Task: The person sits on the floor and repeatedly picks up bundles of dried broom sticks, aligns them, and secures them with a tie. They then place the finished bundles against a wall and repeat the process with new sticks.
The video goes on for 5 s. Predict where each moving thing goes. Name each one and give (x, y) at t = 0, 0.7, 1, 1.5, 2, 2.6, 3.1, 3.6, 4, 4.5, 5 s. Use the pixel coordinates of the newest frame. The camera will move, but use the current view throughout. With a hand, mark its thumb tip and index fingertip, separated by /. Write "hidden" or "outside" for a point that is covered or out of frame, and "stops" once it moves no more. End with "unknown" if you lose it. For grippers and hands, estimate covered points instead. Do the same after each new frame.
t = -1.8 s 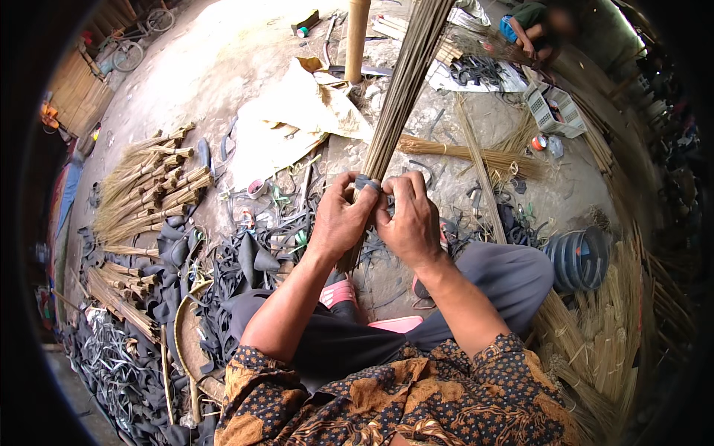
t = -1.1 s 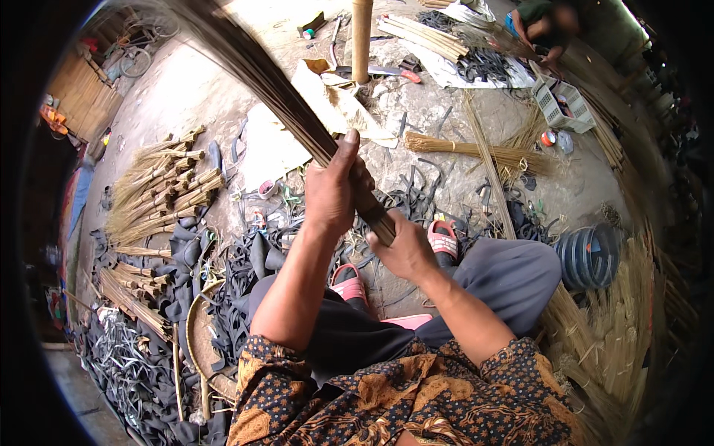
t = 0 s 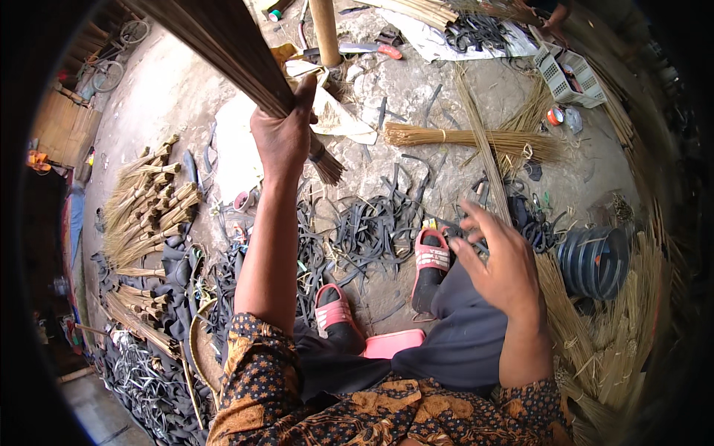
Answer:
stick broom bound with black rubber: (251, 69) (288, 99) (289, 86) (67, 211) (91, 250) hidden hidden hidden hidden hidden hidden
thin bunch of loose sticks: (483, 145) (483, 145) (483, 145) (483, 145) (483, 145) (483, 145) (483, 145) (499, 163) (474, 163) (465, 171) hidden
left hand: (311, 84)/(308, 107) (340, 129)/(339, 140) (340, 152)/(330, 145) (94, 200)/(104, 199) (291, 309)/(286, 287) (268, 306)/(266, 287) (257, 308)/(253, 294) (277, 311)/(269, 297) (304, 315)/(295, 295) (248, 389)/(227, 381) (329, 424)/(332, 418)
right hand: (460, 244)/(470, 202) (464, 253)/(467, 225) (451, 261)/(457, 232) (449, 253)/(453, 224) (476, 227)/(479, 223) (549, 248)/(543, 239) (480, 258)/(516, 242) (507, 240)/(513, 239) (493, 250)/(507, 246) (383, 188)/(384, 174) (310, 235)/(308, 232)

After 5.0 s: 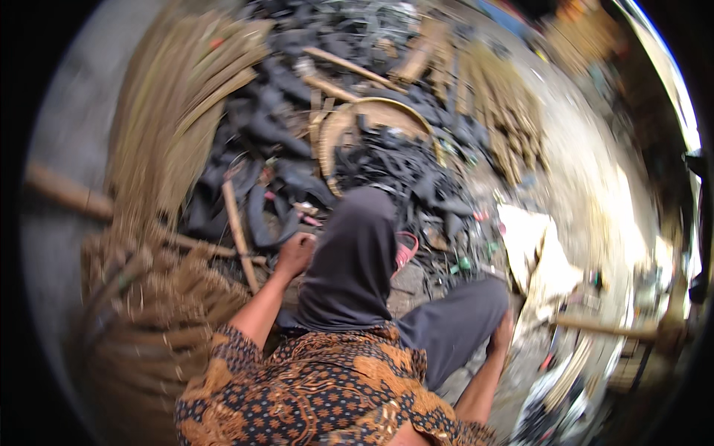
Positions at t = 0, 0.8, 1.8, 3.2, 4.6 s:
red and white plastic stool: (385, 326) (385, 326) hidden (317, 325) (340, 332)
left hand: (312, 235)/(310, 236) (317, 277)/(313, 281) (325, 199)/(328, 200) (331, 336)/(336, 339) (323, 402)/(333, 394)
right hand: (507, 309)/(499, 301) (500, 276)/(501, 266) (515, 286)/(510, 283) (561, 313)/(554, 320) (333, 91)/(336, 91)

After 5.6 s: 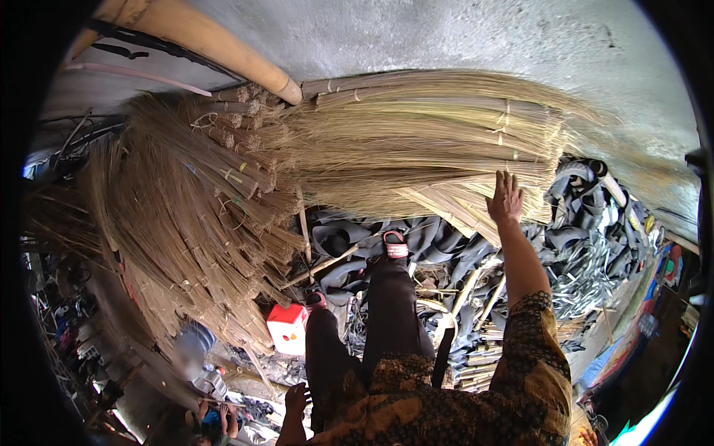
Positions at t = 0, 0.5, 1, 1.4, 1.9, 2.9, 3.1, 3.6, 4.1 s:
tied bundle of broom sticks: (435, 178) (418, 175) (378, 222) (249, 311) (176, 278) hidden hidden hidden hidden
tied bundle of broom sticks: hidden hidden hidden hidden (411, 179) (432, 188) (434, 197) (353, 230) (264, 223)
left hand: (302, 385)/(304, 383) (320, 393)/(321, 394) (377, 317)/(375, 308) (320, 312)/(325, 313) (178, 296)/(177, 300) (341, 301)/(344, 302) (357, 297)/(358, 299) (441, 298)/(440, 285) (352, 286)/(344, 275)
right hand: (487, 200)/(499, 172) (493, 178)/(496, 165) (453, 287)/(454, 282) (370, 329)/(363, 303) (434, 253)/(438, 239) (499, 185)/(499, 175) (498, 212)/(500, 197) (458, 341)/(465, 329) (389, 323)/(377, 294)

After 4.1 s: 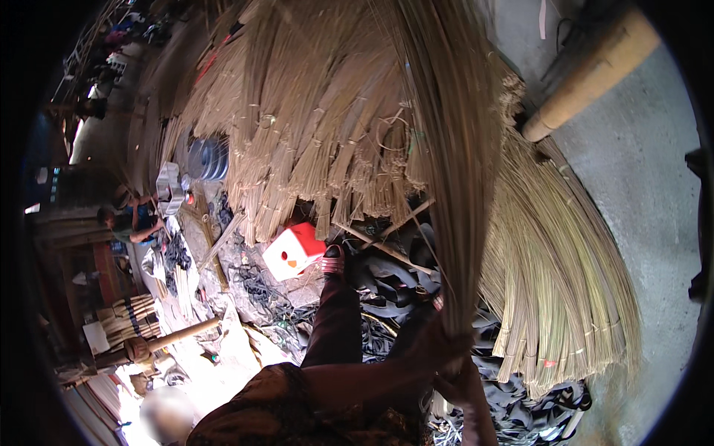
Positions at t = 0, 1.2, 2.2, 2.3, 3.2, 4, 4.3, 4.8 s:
tied bundle of broom sticks: (604, 241) (604, 241) (599, 240) (602, 244) (489, 329) (319, 78) hidden hidden
left hand: (470, 339)/(460, 317) (361, 319)/(355, 311) (386, 314)/(381, 314) (398, 309)/(391, 303) (400, 314)/(407, 299) (307, 153)/(299, 142) (379, 321)/(375, 313) (365, 305)/(363, 301)
right hand: (437, 379)/(451, 348) (564, 332)/(584, 329) (608, 285)/(612, 285) (608, 289)/(612, 287) (581, 374)/(609, 370) (489, 334)/(512, 323) (530, 341)/(547, 341) (574, 334)/(588, 323)

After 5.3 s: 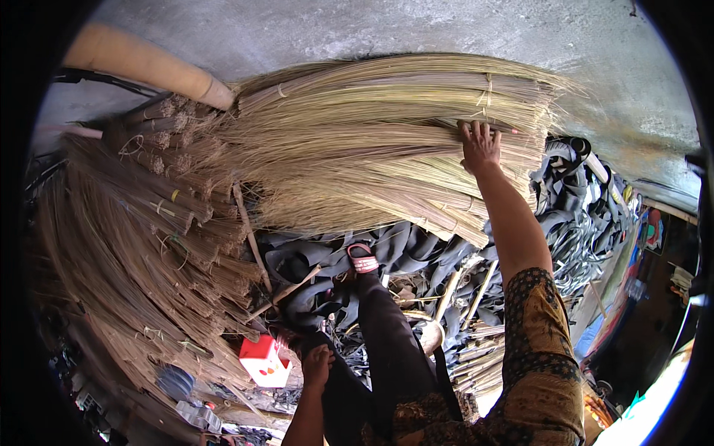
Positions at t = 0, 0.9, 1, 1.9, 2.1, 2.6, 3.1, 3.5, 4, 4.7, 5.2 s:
tied bundle of broom sticks: (390, 139) (313, 264) (309, 267) (123, 347) hidden hidden hidden hidden hidden hidden hidden
tied bundle of broom sticks: hidden hidden hidden (375, 72) (375, 72) (375, 72) (384, 86) (382, 116) (362, 191) (155, 323) hidden
left hand: (324, 348)/(325, 346) (373, 294)/(370, 282) (370, 300)/(365, 286) (107, 342)/(108, 352) (188, 333)/(193, 330) (349, 354)/(353, 354) (335, 359)/(338, 358) (330, 334)/(332, 333) (254, 284)/(215, 264) (222, 369)/(219, 375) (207, 336)/(195, 330)
right hand: (467, 156)/(464, 124) (403, 348)/(403, 315) (401, 355)/(400, 322) (324, 348)/(314, 312) (356, 319)/(355, 288) (450, 132)/(464, 99) (426, 89)/(426, 65) (407, 128)/(415, 113) (437, 220)/(425, 201) (366, 253)/(369, 200) (443, 178)/(459, 149)

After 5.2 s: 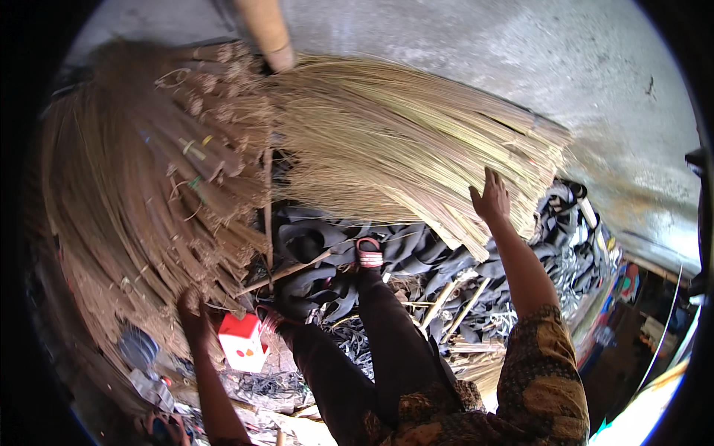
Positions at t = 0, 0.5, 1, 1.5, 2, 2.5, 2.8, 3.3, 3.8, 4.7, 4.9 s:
tied bundle of broom sticks: (430, 117) (420, 146) (427, 132) (379, 173) (187, 265) (95, 262) hidden hidden hidden hidden hidden
tied bundle of broom sticks: (463, 95) (463, 95) (463, 95) (463, 95) (463, 95) (463, 95) (463, 95) (463, 95) (453, 104) (441, 124) (433, 124)
left hand: (200, 299)/(187, 290) (318, 334)/(316, 335) (310, 323)/(309, 322) (367, 305)/(355, 292) (283, 309)/(274, 300) (140, 309)/(129, 309) (299, 330)/(292, 322) (314, 335)/(312, 333) (315, 341)/(313, 339) (311, 350)/(310, 349) (320, 344)/(319, 344)
right hand: (470, 189)/(488, 167) (475, 187)/(483, 169) (487, 172)/(490, 145) (447, 265)/(453, 236) (376, 330)/(374, 274) (404, 278)/(402, 250) (444, 241)/(454, 224) (485, 190)/(501, 170) (502, 140)/(510, 109) (499, 141)/(506, 116) (496, 145)/(501, 123)

